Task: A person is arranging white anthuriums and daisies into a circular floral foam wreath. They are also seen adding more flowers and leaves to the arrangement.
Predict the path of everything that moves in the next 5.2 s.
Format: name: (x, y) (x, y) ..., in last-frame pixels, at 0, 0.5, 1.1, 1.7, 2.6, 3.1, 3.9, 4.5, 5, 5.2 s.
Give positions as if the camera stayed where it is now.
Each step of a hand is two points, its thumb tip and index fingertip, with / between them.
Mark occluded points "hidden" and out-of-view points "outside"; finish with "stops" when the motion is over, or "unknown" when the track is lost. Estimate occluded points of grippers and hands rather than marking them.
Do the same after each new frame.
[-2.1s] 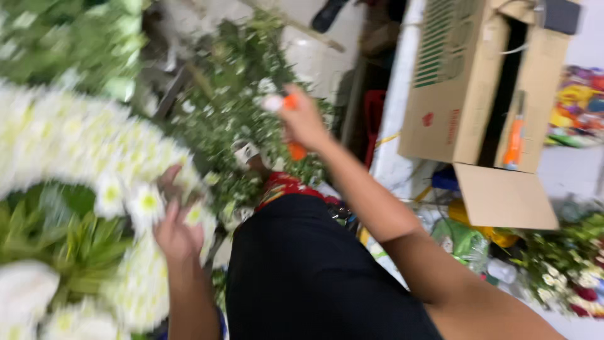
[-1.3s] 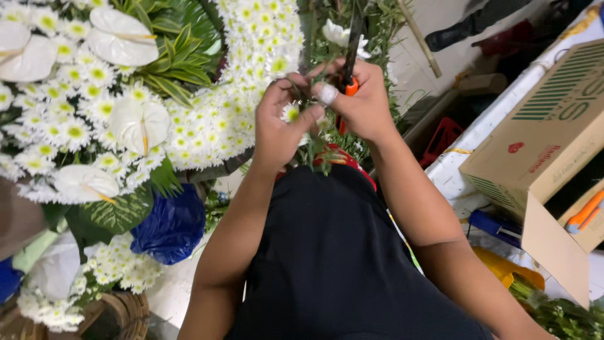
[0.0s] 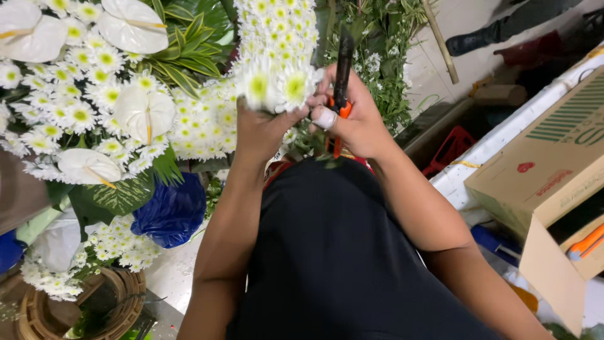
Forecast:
orange-handled knife: (341, 93) (332, 121) (370, 96) outside (242, 20) (246, 23) (246, 40) (241, 54) (293, 7) outside
white daisy with stem: (294, 87) (233, 106) (290, 71) outside outside outside outside outside hidden hidden
white daisy sprig with small buds: (257, 87) (210, 99) (263, 62) outside (261, 29) (263, 30) (264, 44) (258, 57) (308, 12) outside
left hand: (305, 110)/(293, 88) (273, 122)/(273, 117) (305, 91)/(307, 91) outside (287, 26)/(287, 29) (287, 27)/(289, 31) (288, 51)/(290, 62) (283, 64)/(287, 75) (322, 23)/(322, 37) (278, 3)/(276, 9)
right hand: (311, 114)/(319, 91) (312, 132)/(325, 128) (400, 49)/(376, 59) (337, 4)/outside outside outside outside outside (295, 19)/(283, 7) outside

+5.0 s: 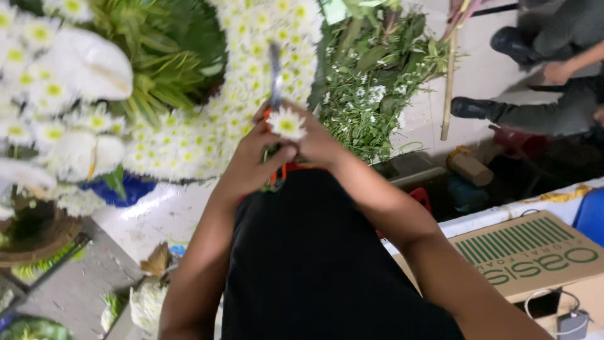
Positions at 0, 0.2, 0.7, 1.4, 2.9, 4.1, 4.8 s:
orange-handled knife: (275, 111) (344, 85) (295, 241) (223, 241) (297, 43) (284, 95) (403, 144)
white daisy sprig with small buds: (286, 125) (252, 109) (317, 230) (166, 225) (342, 46) hidden hidden
left hand: (293, 147)/(292, 150) (246, 136)/(256, 109) (133, 164)/(171, 162) (190, 229)/(194, 232) (313, 77)/(310, 56) (297, 123)/(298, 102) (333, 169)/(329, 186)
right hand: (272, 125)/(268, 101) (321, 85)/(327, 83) (254, 230)/(260, 222) (219, 271)/(238, 236) (323, 43)/(330, 38) (335, 62)/(339, 20) (399, 129)/(401, 123)

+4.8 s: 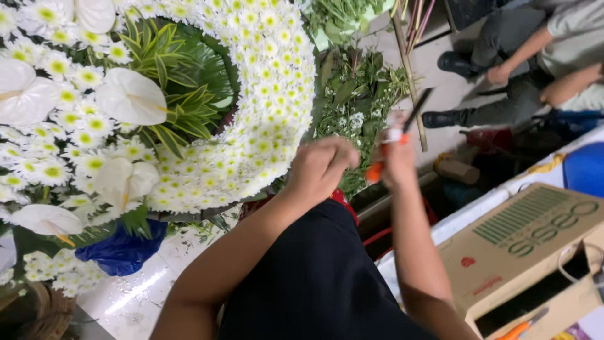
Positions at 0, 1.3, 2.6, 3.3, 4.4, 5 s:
orange-handled knife: (400, 135) outside (340, 206) (345, 204) (423, 92) (364, 133)
long leafy bunch of daisy stems: hidden outside (336, 142) (349, 127) outside (342, 19)
short-stemmed white daisy: hidden hidden (273, 176) (258, 175) outside hidden
left hand: (355, 148)/(353, 168) (315, 102)/(314, 96) (297, 187)/(290, 178) (289, 185)/(289, 186) outside (296, 5)/(300, 6)
right hand: (393, 123)/(393, 119) outside (327, 228)/(328, 197) (336, 208)/(333, 200) (399, 86)/(413, 82) (349, 129)/(355, 108)

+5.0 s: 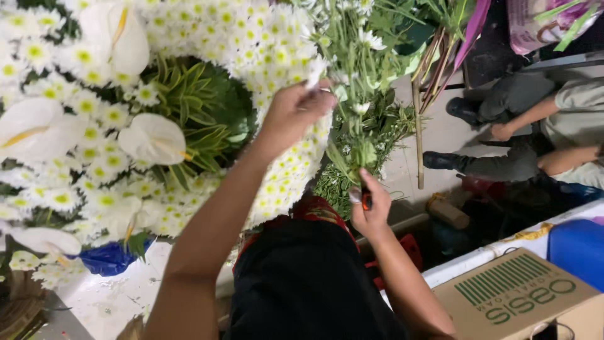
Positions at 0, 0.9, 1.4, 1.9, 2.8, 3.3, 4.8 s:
orange-handled knife: (366, 198) (372, 213) (379, 194) (387, 140) (417, 147) (385, 179) (412, 147)
long leafy bunch of daisy stems: (361, 90) (390, 142) (380, 99) (366, 59) (386, 56) (330, 62) (399, 71)
short-stemmed white daisy: (316, 74) (311, 183) (351, 153) (264, 92) (234, 25) hidden hidden
short-stemmed white daisy: hidden hidden hidden hidden hidden (349, 154) (266, 50)
left hand: (321, 92)/(325, 90) (342, 217)/(333, 217) (356, 178)/(352, 173) (279, 102)/(280, 95) (240, 56)/(251, 43) (334, 145)/(330, 135) (260, 63)/(257, 41)
right hand: (352, 190)/(361, 173) (355, 213)/(360, 198) (360, 184)/(359, 179) (375, 131)/(371, 133) (395, 141)/(397, 130) (362, 177)/(364, 159) (395, 137)/(393, 141)

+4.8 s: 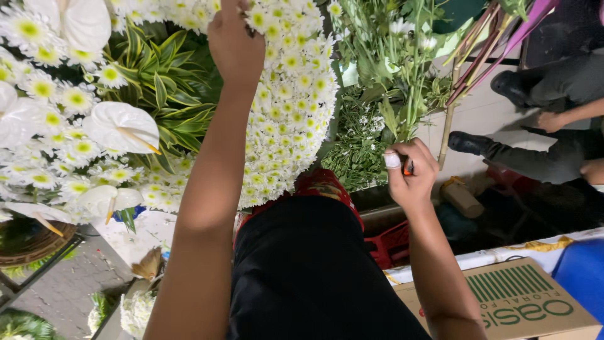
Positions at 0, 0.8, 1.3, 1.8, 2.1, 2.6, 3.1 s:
orange-handled knife: (408, 167) (403, 193) (335, 230) (322, 241) (353, 230) (420, 169) (416, 170)
long leafy bunch of daisy stems: (412, 71) (399, 82) (305, 110) (351, 166) (358, 141) (439, 88) (431, 83)
short-stemmed white daisy: hidden hidden (269, 177) (282, 215) (306, 203) (260, 48) (267, 42)
left hand: (251, 33)/(244, 8) (280, 47)/(261, 12) (278, 177)/(280, 178) (297, 237)/(301, 222) (317, 218)/(316, 205) (262, 54)/(240, 22) (265, 55)/(257, 48)
right hand: (390, 152)/(389, 154) (382, 180)/(394, 160) (339, 222)/(329, 207) (322, 276)/(326, 234) (330, 216)/(331, 214) (404, 154)/(405, 158) (397, 155)/(398, 152)

